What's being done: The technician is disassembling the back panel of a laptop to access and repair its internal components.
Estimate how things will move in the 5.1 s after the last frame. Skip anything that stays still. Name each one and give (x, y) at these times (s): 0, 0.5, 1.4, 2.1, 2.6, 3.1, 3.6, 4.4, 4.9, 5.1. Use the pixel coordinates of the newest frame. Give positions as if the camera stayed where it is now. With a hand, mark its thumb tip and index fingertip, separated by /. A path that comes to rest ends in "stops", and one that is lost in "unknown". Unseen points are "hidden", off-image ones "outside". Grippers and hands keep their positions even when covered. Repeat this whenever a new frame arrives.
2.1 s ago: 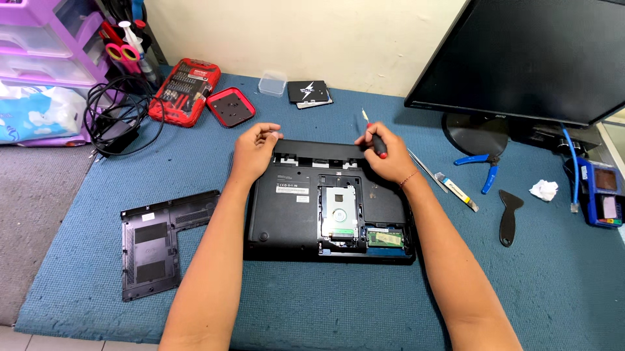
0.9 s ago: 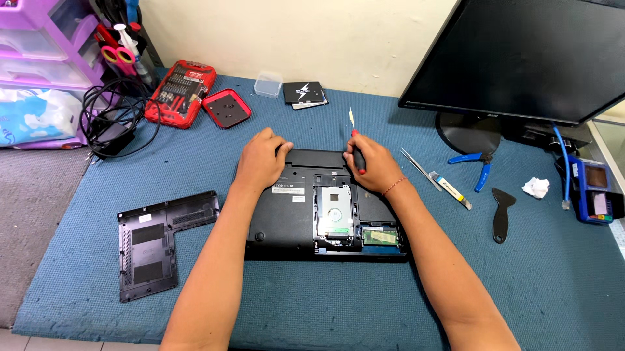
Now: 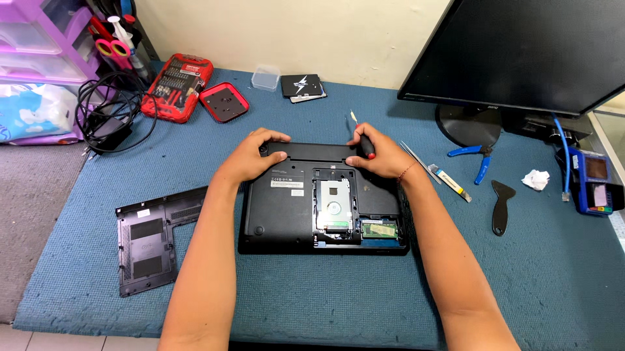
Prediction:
left hand: (284, 158)/(288, 139) (282, 158)/(281, 139) (265, 126)/(281, 134) (275, 159)/(275, 132) (273, 160)/(273, 132) (282, 160)/(273, 134) (274, 160)/(276, 132) (278, 160)/(279, 136) (278, 161)/(280, 134) (277, 159)/(280, 131)

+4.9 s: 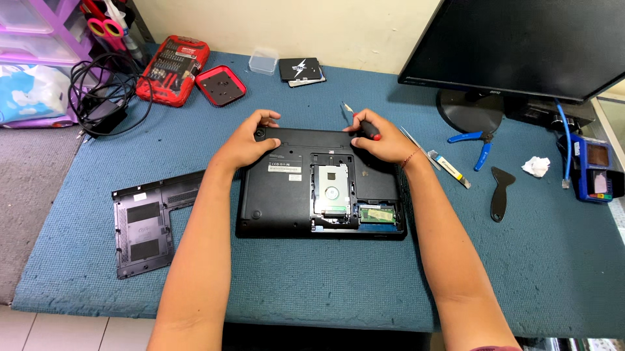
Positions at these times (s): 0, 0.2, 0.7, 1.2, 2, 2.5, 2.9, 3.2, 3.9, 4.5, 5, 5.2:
red and black screwdriver: (364, 124) (364, 124) (363, 124) (363, 124) (362, 125) (351, 123) (350, 123) (355, 123) stops
left hand: (275, 145)/(277, 118) (274, 143)/(277, 114) (277, 145)/(275, 118) (264, 139)/(268, 113) (278, 139)/(270, 116) (268, 113)/(284, 126) (265, 127)/(282, 125) (267, 148)/(279, 118) (279, 148)/(272, 122) (279, 144)/(274, 120) (281, 135)/(277, 122) (281, 133)/(275, 120)
right hand: (353, 144)/(352, 129) (351, 144)/(352, 130) (352, 144)/(352, 130) (352, 144)/(353, 130) (350, 144)/(351, 130) (340, 136)/(344, 128) (340, 136)/(343, 127) (344, 135)/(346, 127) (341, 138)/(344, 128) (345, 147)/(349, 130) (344, 140)/(349, 128) (345, 140)/(351, 128)

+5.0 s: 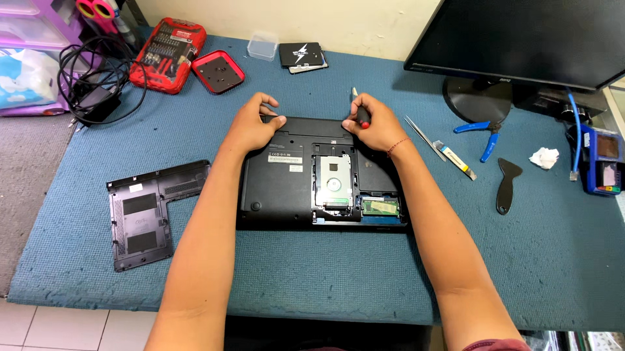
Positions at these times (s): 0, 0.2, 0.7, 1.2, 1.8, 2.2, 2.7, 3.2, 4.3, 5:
left hand: (282, 123)/(277, 109) (281, 121)/(275, 108) (280, 120)/(271, 103) (280, 120)/(266, 103) (282, 124)/(276, 106) (285, 119)/(279, 110) (291, 117)/(287, 110) (313, 125)/(301, 121) (266, 95)/(277, 105) (278, 114)/(283, 119)

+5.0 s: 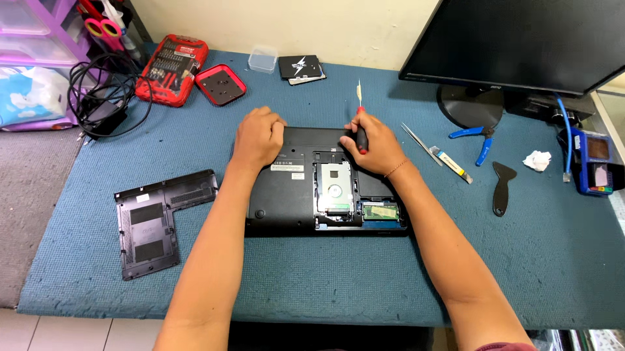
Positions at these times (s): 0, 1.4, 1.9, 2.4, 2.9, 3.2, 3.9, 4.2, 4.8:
red and black screwdriver: (361, 122) (372, 122) (370, 124) (371, 123) (410, 127) (416, 143) (315, 158) (219, 168) (184, 140)
left hand: (278, 125)/(283, 129) (274, 124)/(284, 126) (282, 138)/(290, 127) (296, 135)/(285, 123) (309, 146)/(298, 129) (274, 138)/(274, 139) (152, 145)/(163, 142) (133, 151)/(135, 145) (136, 147)/(134, 138)
right hand: (341, 141)/(353, 132) (349, 141)/(363, 127) (347, 139)/(362, 128) (349, 139)/(363, 128) (378, 143)/(391, 130) (399, 151)/(393, 137) (331, 171)/(327, 164) (234, 160)/(225, 160) (196, 132)/(200, 142)

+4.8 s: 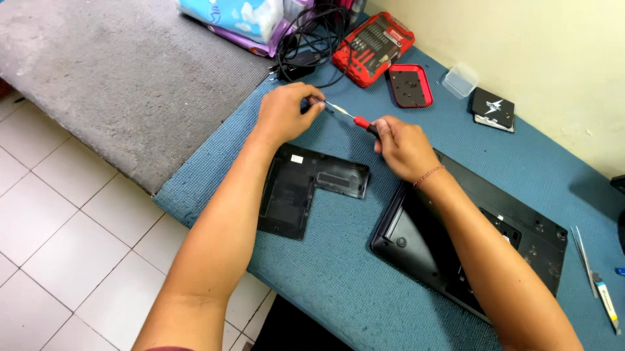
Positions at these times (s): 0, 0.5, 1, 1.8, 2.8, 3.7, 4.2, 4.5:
red and black screwdriver: (362, 123) (372, 118) (372, 135) outside (533, 326) outside outside outside
black L-shaped laptop cover panel: (300, 182) (300, 182) (309, 186) (520, 204) (502, 289) (511, 291) stops
left hand: (321, 106)/(324, 98) (316, 94)/(320, 94) (314, 93)/(319, 91) (445, 178)/(456, 162) (470, 251)/(488, 231) (485, 305)/(495, 246) (480, 329)/(503, 253) (480, 331)/(502, 248)
right hand: (381, 123)/(373, 132) (377, 123)/(384, 143) (356, 175)/(372, 165) (574, 234)/(608, 260) (514, 344)/outside (524, 350)/outside (522, 349)/outside outside

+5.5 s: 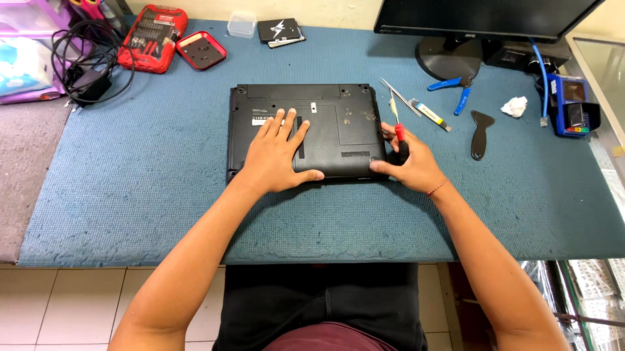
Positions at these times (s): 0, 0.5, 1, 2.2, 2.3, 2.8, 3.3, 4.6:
red and black screwdriver: (399, 132) (394, 72) (367, 109) (340, 108) (341, 110) (325, 109) (318, 106) (318, 98)
crumpled white tissue: (515, 106) (515, 106) (515, 106) (515, 106) (515, 106) (517, 105) (521, 93) (375, 111)
left hand: (323, 176)/(306, 123) (323, 111)/(325, 99) (329, 123)/(330, 108) (342, 109)/(350, 102) (340, 111)/(349, 106) (322, 105)/(331, 111) (315, 100)/(323, 110) (310, 88)/(324, 109)
right hand: (373, 165)/(398, 157) (392, 94)/(385, 95) (367, 124)/(360, 108) (345, 126)/(354, 106) (353, 125)/(364, 99) (512, 102)/(532, 87) (515, 94)/(525, 81) (381, 113)/(372, 108)

